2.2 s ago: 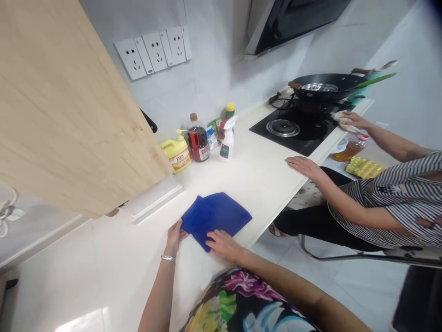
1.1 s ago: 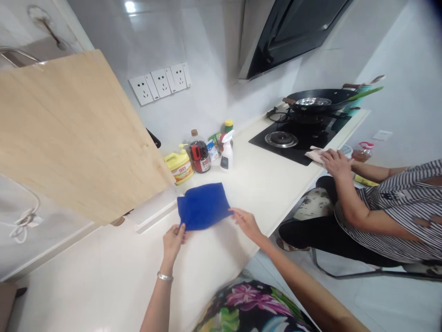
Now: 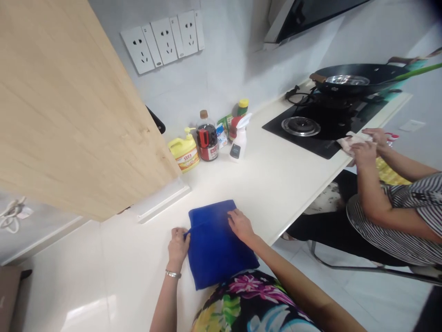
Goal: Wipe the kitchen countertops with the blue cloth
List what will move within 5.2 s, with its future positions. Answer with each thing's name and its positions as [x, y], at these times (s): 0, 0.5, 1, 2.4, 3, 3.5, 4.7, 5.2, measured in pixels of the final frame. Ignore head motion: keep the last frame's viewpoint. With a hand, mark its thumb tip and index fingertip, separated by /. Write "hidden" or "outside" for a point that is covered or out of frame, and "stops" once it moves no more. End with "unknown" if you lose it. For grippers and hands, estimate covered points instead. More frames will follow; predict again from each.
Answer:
blue cloth: [220, 245] [220, 241] [220, 236] [218, 236] [214, 217] [212, 219] [219, 247] [240, 183]
left hand: [187, 234]/[188, 232] [187, 231]/[188, 232] [188, 213]/[189, 211] [195, 274]/[200, 266] [184, 212]/[185, 210] [162, 257]/[164, 249] [153, 275]/[158, 267] [151, 242]/[143, 238]
right hand: [230, 218]/[226, 215] [236, 215]/[233, 214] [236, 204]/[233, 201] [254, 253]/[247, 250] [236, 201]/[237, 200] [233, 213]/[235, 215] [215, 253]/[204, 240] [232, 182]/[233, 174]

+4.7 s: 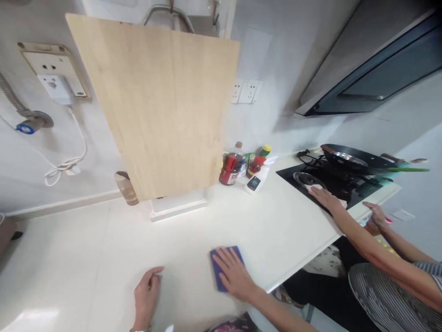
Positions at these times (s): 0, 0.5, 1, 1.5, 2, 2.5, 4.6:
blue cloth: [227, 267] [254, 211] [218, 195] [222, 232] [274, 267] [271, 219] [200, 225]
left hand: [154, 276]/[159, 270] [160, 240]/[150, 235] unknown
right hand: [221, 274]/[213, 256] [247, 209]/[248, 202] [211, 193]/[213, 187] [213, 237]/[208, 224] [265, 267]/[261, 249] [262, 214]/[266, 208] [191, 224]/[196, 213]

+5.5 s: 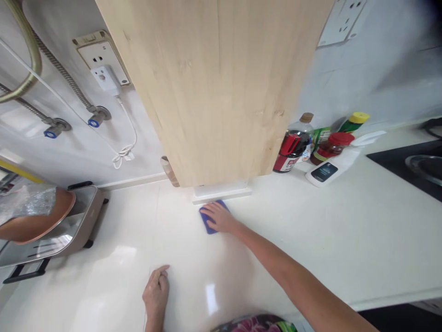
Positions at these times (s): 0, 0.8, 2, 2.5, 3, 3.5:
blue cloth: [215, 217] [343, 284] [281, 295] [170, 314] [172, 257] [266, 236]
left hand: [159, 276]/[167, 268] [162, 273]/[169, 266] [113, 307]/[105, 298] [115, 309]/[105, 301] [113, 310]/[104, 303] [110, 309]/[101, 302]
right hand: [208, 221]/[202, 211] [326, 278]/[326, 257] [273, 303]/[257, 277] outside/[145, 320] [158, 267]/[156, 250] [257, 237]/[254, 222]

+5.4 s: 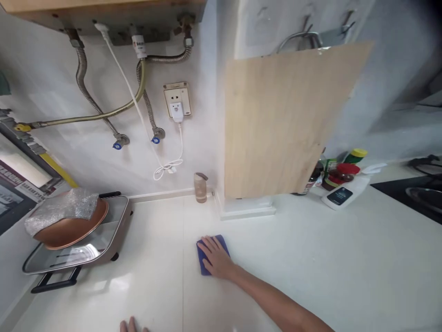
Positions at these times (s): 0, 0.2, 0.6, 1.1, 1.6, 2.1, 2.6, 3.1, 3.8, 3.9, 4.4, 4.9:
blue cloth: [213, 255] [215, 256] [216, 256] [203, 222] [206, 209] [213, 235] [216, 290] [206, 234] [206, 212] [208, 220] [238, 290] outside
right hand: [205, 259]/[199, 243] [234, 267]/[226, 250] [321, 299]/[319, 278] [323, 305]/[322, 282] [325, 304]/[322, 281] [323, 300]/[322, 280] [324, 301]/[323, 281] [323, 302]/[324, 281] [325, 302]/[324, 280] [325, 302]/[324, 280] [328, 306]/[326, 284] [328, 309]/[327, 287]

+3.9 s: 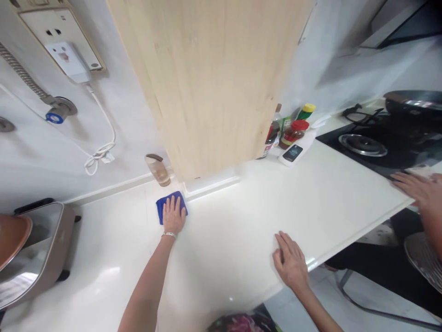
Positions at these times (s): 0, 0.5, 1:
blue cloth: [171, 207] [205, 269] outside
left hand: [183, 209]/[178, 198] [218, 280]/[218, 258] outside/[158, 318]

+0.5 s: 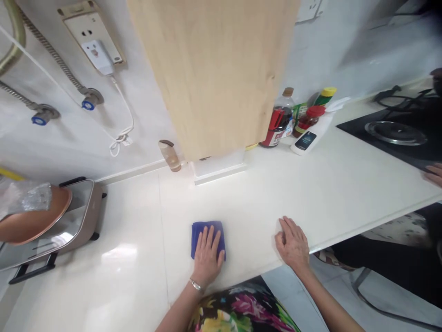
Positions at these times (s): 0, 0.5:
blue cloth: [208, 241] [155, 289]
left hand: [219, 251]/[219, 232] [167, 296]/[166, 273]

